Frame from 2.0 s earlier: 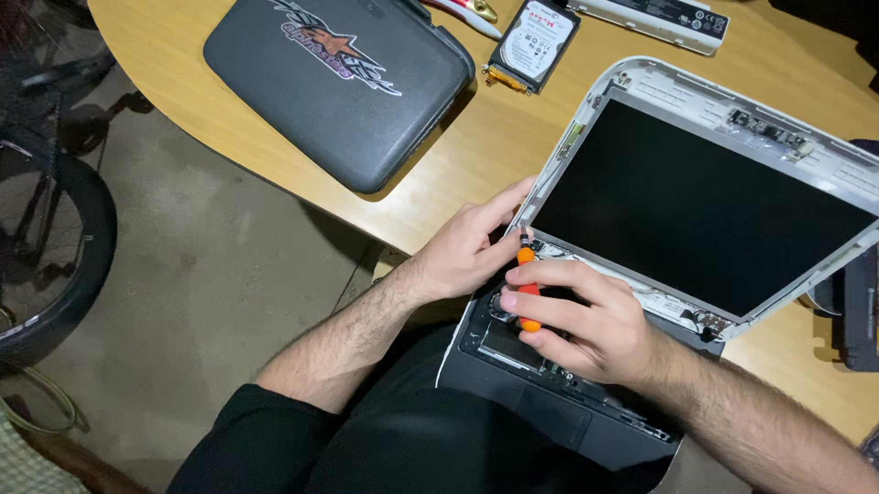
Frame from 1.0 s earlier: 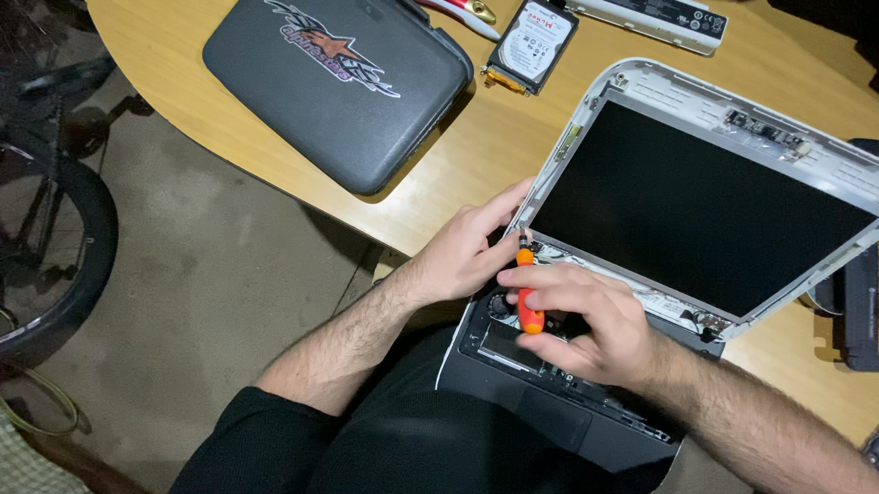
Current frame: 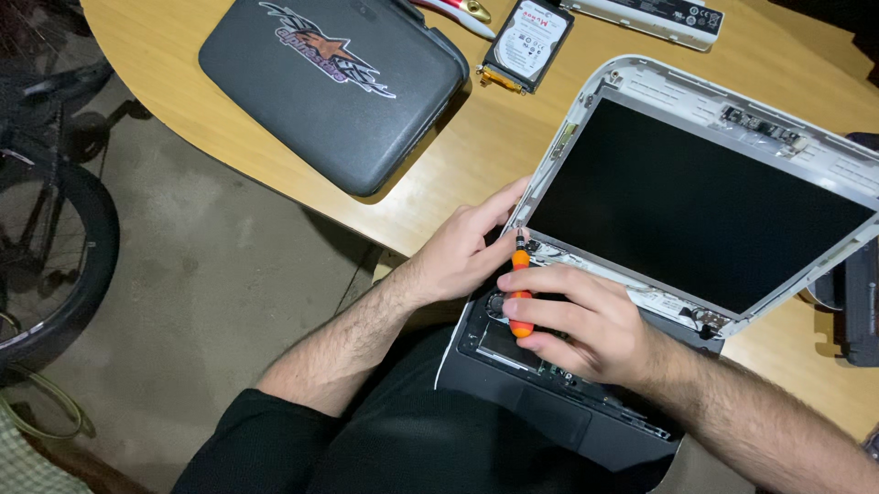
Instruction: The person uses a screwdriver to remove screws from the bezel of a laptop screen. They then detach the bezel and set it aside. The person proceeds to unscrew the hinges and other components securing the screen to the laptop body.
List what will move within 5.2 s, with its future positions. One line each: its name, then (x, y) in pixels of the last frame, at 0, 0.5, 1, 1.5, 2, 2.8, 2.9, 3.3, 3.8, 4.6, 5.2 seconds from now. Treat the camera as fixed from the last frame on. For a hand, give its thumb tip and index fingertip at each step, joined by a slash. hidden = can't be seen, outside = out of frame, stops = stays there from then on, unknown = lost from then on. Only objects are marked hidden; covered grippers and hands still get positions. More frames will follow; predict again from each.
orange-red screwdriver: (521, 287) (562, 325) (798, 376) (827, 338) (813, 324) (827, 333) (824, 342) (821, 376) (789, 333) (672, 150) (666, 147)
partly disassembled white and grey laptop: (622, 294) (626, 282) (606, 267) (606, 272) (608, 273) (599, 272) (599, 270) (618, 278) (634, 276) (619, 267) (619, 270)
LCD screen panel: (691, 207) (687, 199) (654, 182) (642, 184) (643, 186) (634, 185) (635, 184) (667, 198) (693, 201) (700, 212) (701, 215)
left hand: (527, 229)/(545, 164) (530, 223)/(541, 169) (524, 214)/(538, 146) (527, 217)/(537, 141) (525, 221)/(540, 145) (517, 220)/(527, 146) (507, 221)/(517, 154) (519, 215)/(539, 175) (608, 77)/(637, 54) (605, 103)/(648, 38) (604, 101)/(646, 39)
right hand: (517, 335)/(501, 308) (566, 395)/(548, 359) (763, 434)/(761, 394) (795, 364)/(786, 336) (783, 351)/(773, 325) (797, 362)/(780, 336) (805, 366)/(784, 345) outside/(863, 384) (799, 367)/(803, 323) (630, 153)/(679, 130) (622, 147)/(672, 126)

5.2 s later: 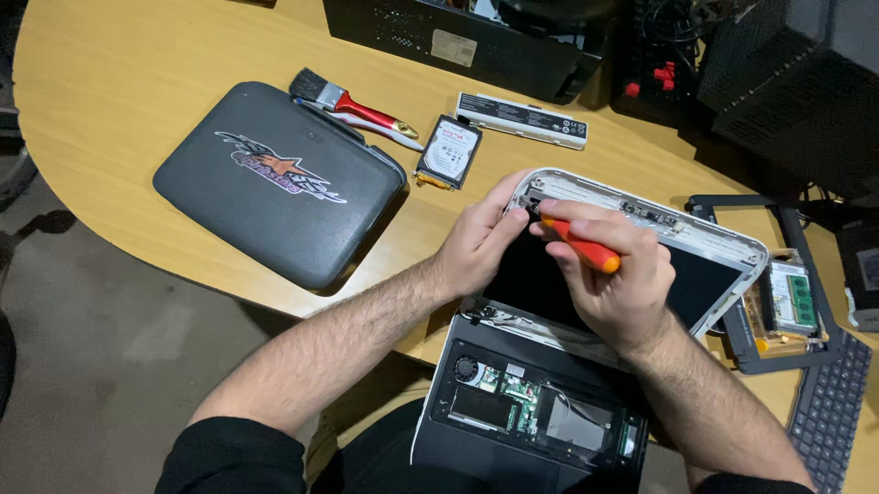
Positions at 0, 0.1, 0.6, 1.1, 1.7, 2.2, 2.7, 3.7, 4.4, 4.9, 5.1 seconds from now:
orange-red screwdriver: (574, 239) (568, 243) (570, 245) (561, 243) (546, 249) (546, 244) (561, 246) (576, 227) (597, 232) (755, 368) (800, 402)
LCD screen panel: (611, 281) (612, 282) (608, 279) (605, 278) (607, 280) (609, 274) (612, 275) (612, 272) (614, 272) (594, 272) (592, 268)
left hand: (524, 205)/(544, 162) (523, 206)/(545, 162) (528, 205)/(550, 164) (524, 203)/(546, 165) (524, 206)/(546, 167) (517, 201)/(544, 167) (519, 200)/(545, 166) (525, 200)/(547, 166) (532, 201)/(552, 163) (511, 198)/(518, 157) (516, 194)/(524, 154)
right hand: (545, 241)/(575, 224) (534, 244)/(564, 228) (538, 243)/(565, 227) (535, 245)/(550, 228) (514, 285)/(543, 245) (534, 279)/(562, 242) (558, 280)/(563, 240) (586, 255)/(583, 221) (615, 258)/(617, 219) (823, 424)/(814, 380) (849, 446)/(847, 411)

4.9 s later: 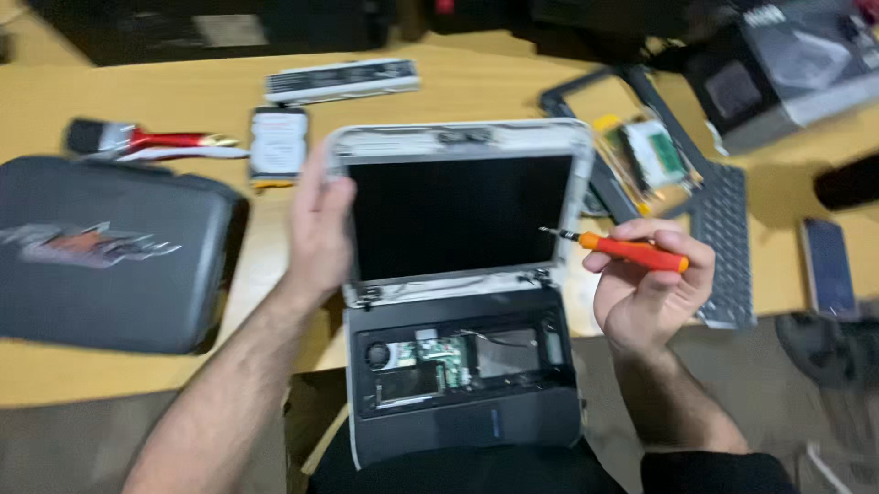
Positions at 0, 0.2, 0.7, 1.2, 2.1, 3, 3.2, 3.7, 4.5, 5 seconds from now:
orange-red screwdriver: (618, 248) (676, 258) (638, 246) (635, 243) (632, 293) (643, 184) (632, 185) (631, 188) (640, 191) (625, 200)
partly disassembled white and grey laptop: (456, 291) (460, 287) (471, 291) (469, 291) (489, 288) (449, 289) (450, 287) (448, 290) stops
LCD screen panel: (456, 217) (456, 213) (458, 214) (457, 214) (477, 217) (437, 218) (436, 216) (436, 219) (438, 222) (440, 226)
left hand: (338, 180)/(329, 135) (341, 174)/(332, 129) (338, 185)/(338, 139) (341, 187)/(340, 138) (586, 171)/(588, 111) (556, 174)/(522, 138) (554, 173)/(523, 140) (557, 176)/(527, 140) (559, 177)/(527, 144) (550, 187)/(541, 137)
right hand: (680, 279)/(669, 238) (720, 281)/(716, 247) (626, 244)/(629, 223) (627, 243)/(626, 225) (640, 305)/(631, 291) (632, 185)/(683, 189) (614, 187)/(668, 190) (612, 192)/(663, 195) (618, 191)/(678, 196) (595, 214)/(652, 198)

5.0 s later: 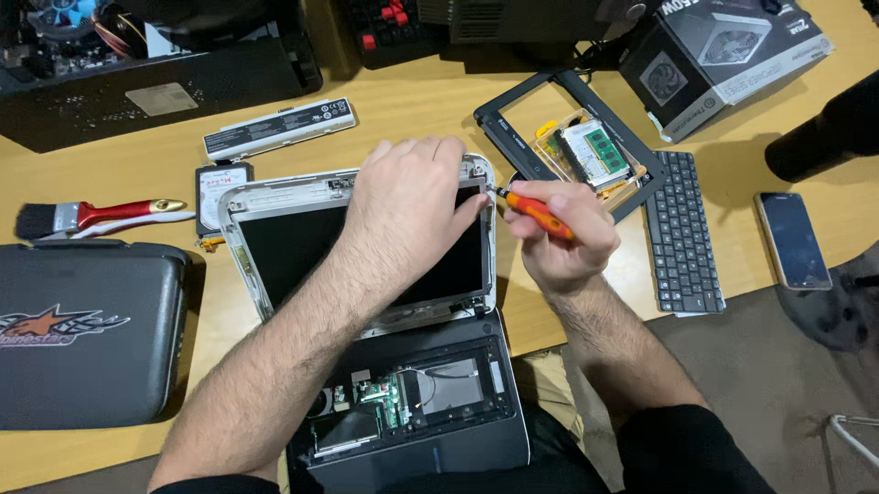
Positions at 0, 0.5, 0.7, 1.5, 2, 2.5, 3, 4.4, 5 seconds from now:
orange-red screwdriver: (532, 211) (529, 206) (537, 214) (537, 204) (541, 198) (537, 202) (545, 193) (572, 239) (570, 239)
left hand: (474, 204)/(455, 158) (474, 206)/(455, 157) (475, 204)/(455, 160) (475, 203)/(453, 157) (475, 202)/(455, 157) (473, 203)/(455, 158) (477, 201)/(454, 156) (489, 411)/(525, 363) (489, 420)/(516, 389)
right hand: (506, 229)/(557, 206) (543, 234)/(565, 192) (554, 248)/(576, 209) (581, 227)/(569, 195) (596, 214)/(563, 181) (577, 226)/(569, 188) (602, 205)/(563, 168) (564, 238)/(556, 230) (563, 240)/(559, 233)

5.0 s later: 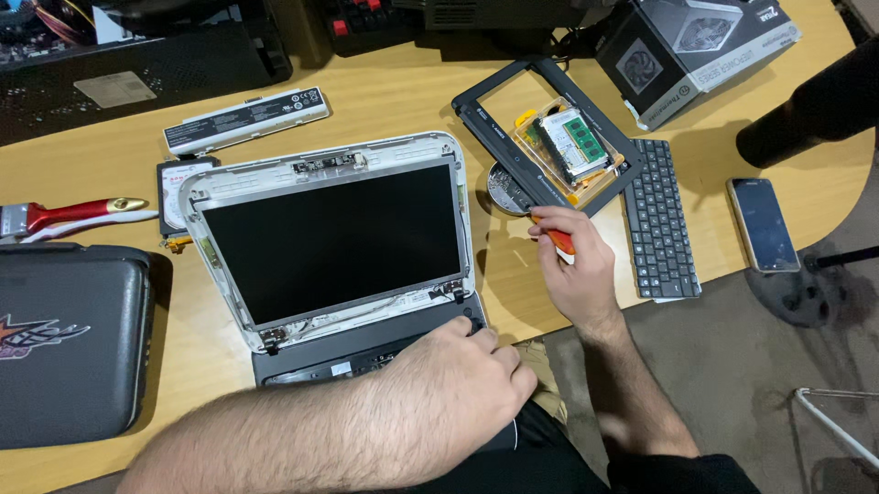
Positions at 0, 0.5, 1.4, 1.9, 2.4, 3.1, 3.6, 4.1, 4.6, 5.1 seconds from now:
orange-red screwdriver: (552, 231) (551, 229) (554, 228) (552, 231) (553, 231) (596, 244) (479, 262) (464, 259) (435, 267) (435, 267)
left hand: (476, 416)/(503, 384) (482, 412)/(504, 387) (476, 413)/(504, 385) (481, 411)/(504, 386) (484, 413)/(503, 381) (458, 442)/(431, 441) (224, 342)/(198, 328) (272, 339)/(238, 302) (262, 330)/(225, 282) (253, 317)/(225, 287)
right hand: (545, 232)/(542, 226) (548, 231)/(541, 226) (553, 229)/(549, 225) (550, 232)/(547, 226) (552, 231)/(549, 228) (597, 237)/(601, 213) (498, 270)/(505, 226) (478, 265)/(476, 231) (449, 272)/(454, 208) (457, 258)/(470, 211)

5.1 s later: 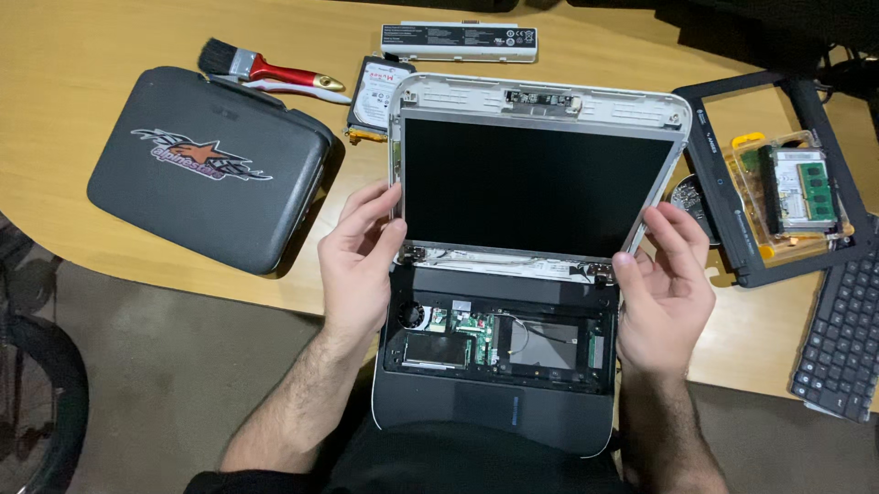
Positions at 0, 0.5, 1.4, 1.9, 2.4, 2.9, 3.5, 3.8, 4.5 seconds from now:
orange-red screwdriver: (655, 259) (655, 259) (655, 259) (655, 259) (655, 259) (655, 259) (655, 259) (669, 261) (665, 294)
LCD screen panel: (529, 188) (535, 203) (513, 341) (499, 339) (500, 334) (504, 330) stops
left hand: (404, 226)/(395, 189) (402, 236)/(394, 208) (399, 310)/(398, 314) (390, 314)/(397, 326) (387, 313)/(404, 320) (389, 308)/(410, 309) (412, 297)/(435, 302) (522, 336)/(521, 303) (542, 301)/(534, 298)
right hand: (616, 255)/(656, 213) (623, 259)/(659, 221) (622, 357)/(620, 348) (602, 355)/(602, 351) (606, 356)/(591, 352) (613, 365)/(592, 338) (648, 300)/(655, 286) (648, 282)/(667, 260) (612, 343)/(641, 321)

